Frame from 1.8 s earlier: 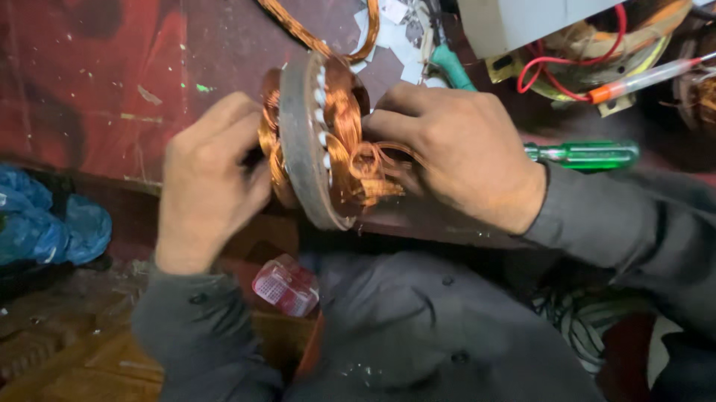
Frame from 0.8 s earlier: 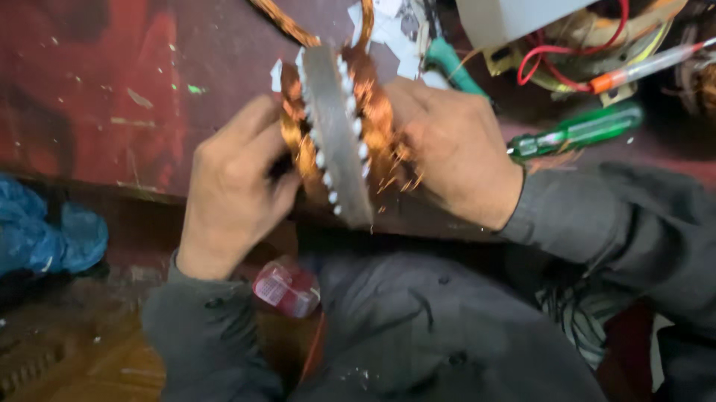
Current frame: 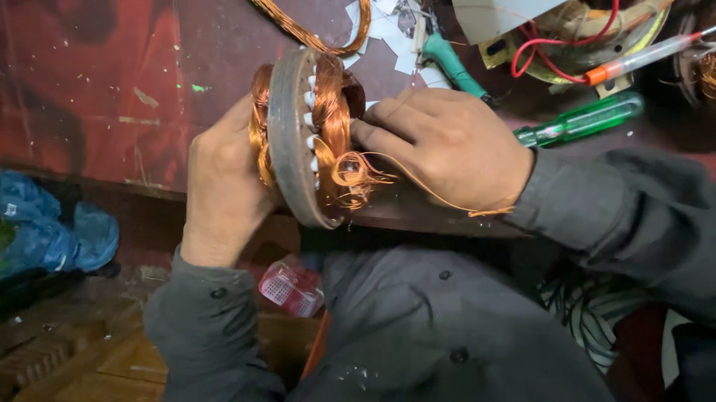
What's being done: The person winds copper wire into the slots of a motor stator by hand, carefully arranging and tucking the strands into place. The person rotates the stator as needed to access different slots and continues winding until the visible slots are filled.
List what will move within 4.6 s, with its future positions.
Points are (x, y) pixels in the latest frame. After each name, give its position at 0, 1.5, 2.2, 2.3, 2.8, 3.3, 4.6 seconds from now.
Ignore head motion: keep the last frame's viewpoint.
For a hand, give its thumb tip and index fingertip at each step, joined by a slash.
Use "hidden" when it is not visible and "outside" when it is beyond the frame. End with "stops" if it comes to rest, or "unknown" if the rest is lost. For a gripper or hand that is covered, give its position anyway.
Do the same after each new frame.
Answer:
left hand: (299, 150)/(295, 96) (295, 160)/(294, 128) (290, 151)/(286, 128) (288, 155)/(282, 138) (273, 158)/(283, 135) (268, 167)/(280, 146) (274, 163)/(285, 146)
right hand: (395, 159)/(356, 132) (400, 158)/(369, 126) (404, 160)/(372, 133) (401, 165)/(370, 132) (400, 162)/(358, 125) (400, 160)/(360, 119) (410, 163)/(371, 135)

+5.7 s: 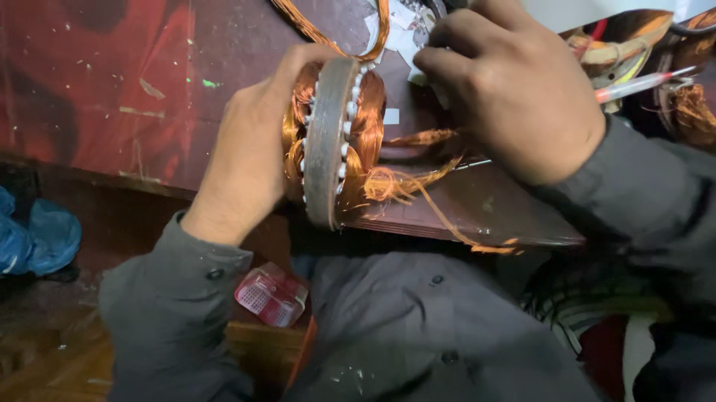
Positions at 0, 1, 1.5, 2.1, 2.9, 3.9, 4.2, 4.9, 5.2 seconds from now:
motor stator with copper windings: (332, 142) (320, 154) (354, 161) (354, 161) (354, 161) (354, 161) (353, 164) (343, 151) (333, 149)
left hand: (320, 111)/(332, 60) (276, 123)/(296, 64) (354, 221)/(338, 124) (363, 57)/(332, 52) (358, 99)/(359, 58) (380, 47)/(367, 51) (359, 29)/(375, 27) (341, 45)/(349, 54) (335, 43)/(339, 58)
right hand: (450, 89)/(424, 60) (419, 105)/(406, 83) (414, 106)/(398, 79) (408, 116)/(389, 95) (456, 97)/(462, 56) (461, 144)/(451, 116) (397, 175)/(385, 156) (374, 169)/(382, 148) (379, 163)/(381, 145)

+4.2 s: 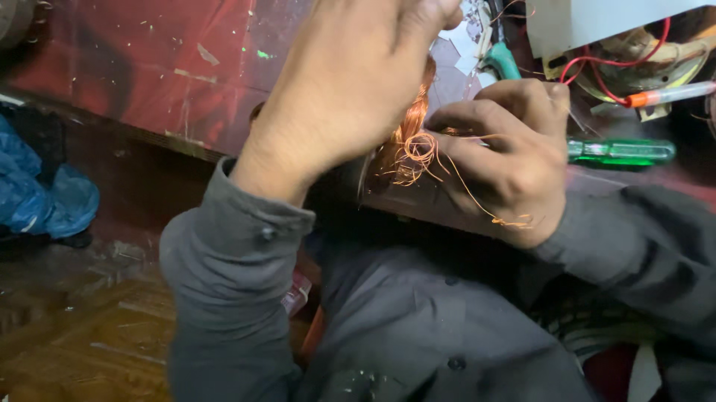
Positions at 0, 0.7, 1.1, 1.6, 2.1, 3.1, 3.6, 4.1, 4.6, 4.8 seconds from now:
motor stator with copper windings: (401, 134) (384, 126) (375, 122) (383, 121) (376, 125) (378, 121) (370, 125) (380, 136) (366, 143) (361, 156)
left hand: outside (403, 15)/(404, 27) (401, 10)/(396, 29) (403, 15)/(396, 33) (401, 22)/(448, 17) (402, 29)/(443, 34) (390, 35)/(426, 39) (395, 36)/(441, 35) (314, 72)/(306, 55) (300, 146)/(299, 124)
right hand: (434, 154)/(427, 132) (407, 150)/(418, 129) (412, 145)/(416, 127) (402, 138)/(410, 115) (411, 141)/(412, 120) (421, 142)/(404, 111) (443, 158)/(400, 123) (441, 165)/(397, 132) (426, 201)/(422, 176) (426, 206)/(414, 179)

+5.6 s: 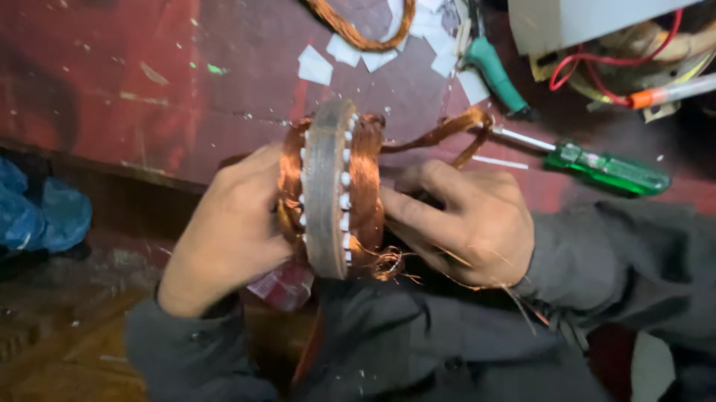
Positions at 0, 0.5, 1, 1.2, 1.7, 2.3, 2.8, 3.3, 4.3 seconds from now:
motor stator with copper windings: (330, 188) (328, 178) (330, 173) (316, 173) (336, 141) (322, 195) (328, 176) (325, 183) (321, 185)
copper wire coil: (431, 136) (435, 123) (424, 138) (414, 130) (432, 124) (420, 125) (429, 120) (426, 120) (426, 128)
left hand: (317, 217)/(326, 169) (282, 224)/(283, 212) (257, 178)/(265, 169) (245, 165)/(248, 167) (288, 217)/(288, 198) (311, 202)/(315, 144) (327, 194)/(322, 151) (328, 194)/(325, 152) (314, 190)/(308, 155)
right hand: (397, 221)/(377, 185) (406, 201)/(391, 167) (429, 187)/(468, 169) (438, 184)/(472, 163) (426, 202)/(412, 159) (399, 190)/(384, 155) (386, 190)/(388, 159) (391, 190)/(407, 175) (396, 195)/(401, 174)

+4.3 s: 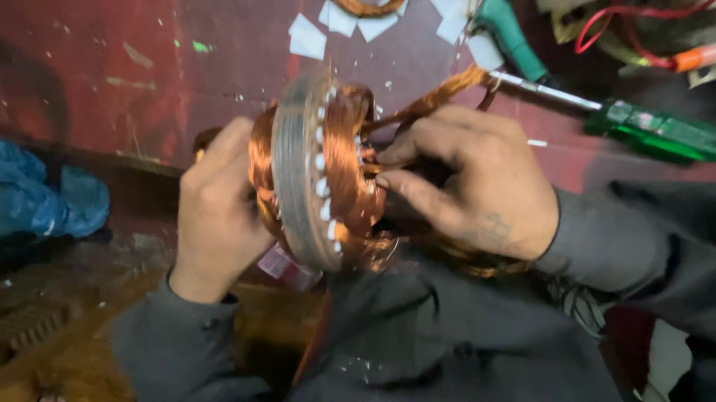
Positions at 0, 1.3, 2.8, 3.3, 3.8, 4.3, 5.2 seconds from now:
motor stator with copper windings: (313, 171) (295, 161) (308, 176) (323, 165) (331, 153) (307, 167) (303, 164)
copper wire coil: (423, 105) (406, 109) (426, 109) (433, 92) (434, 82) (435, 105) (428, 111)
left hand: (307, 176)/(297, 139) (295, 174)/(280, 108) (326, 189)/(320, 140) (328, 192)/(312, 137) (332, 172)/(322, 114) (322, 182)/(317, 144) (302, 175)/(307, 148)
right hand: (393, 179)/(398, 156) (391, 189)/(384, 159) (380, 170)/(388, 139) (397, 162)/(403, 131) (387, 170)/(390, 132) (394, 172)/(397, 147) (395, 177)/(378, 145)

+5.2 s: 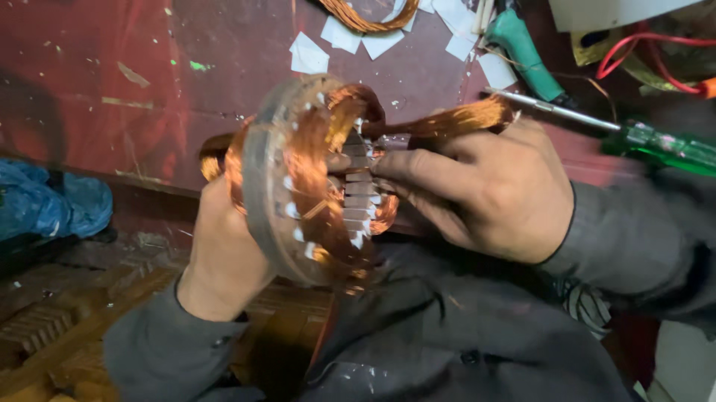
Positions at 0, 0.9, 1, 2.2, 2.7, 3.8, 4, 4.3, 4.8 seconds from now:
motor stator with copper windings: (304, 181) (327, 201) (324, 203) (314, 198) (307, 199) (337, 206) (333, 207) (323, 208) (315, 206)
copper wire coil: (436, 123) (436, 159) (438, 169) (434, 170) (428, 171) (424, 163) (419, 166) (421, 169) (425, 163)
left hand: (304, 190)/(309, 162) (328, 201)/(318, 175) (341, 197)/(324, 157) (327, 213)/(322, 167) (335, 207)/(318, 159) (286, 222)/(277, 204) (280, 225)/(275, 211) (272, 235)/(271, 212) (295, 215)/(288, 178)
right hand: (401, 192)/(382, 162) (439, 215)/(384, 175) (440, 203)/(377, 175) (439, 206)/(374, 175) (442, 208)/(374, 175) (458, 217)/(383, 177) (452, 211)/(390, 182) (445, 210)/(383, 177) (444, 203)/(378, 171)

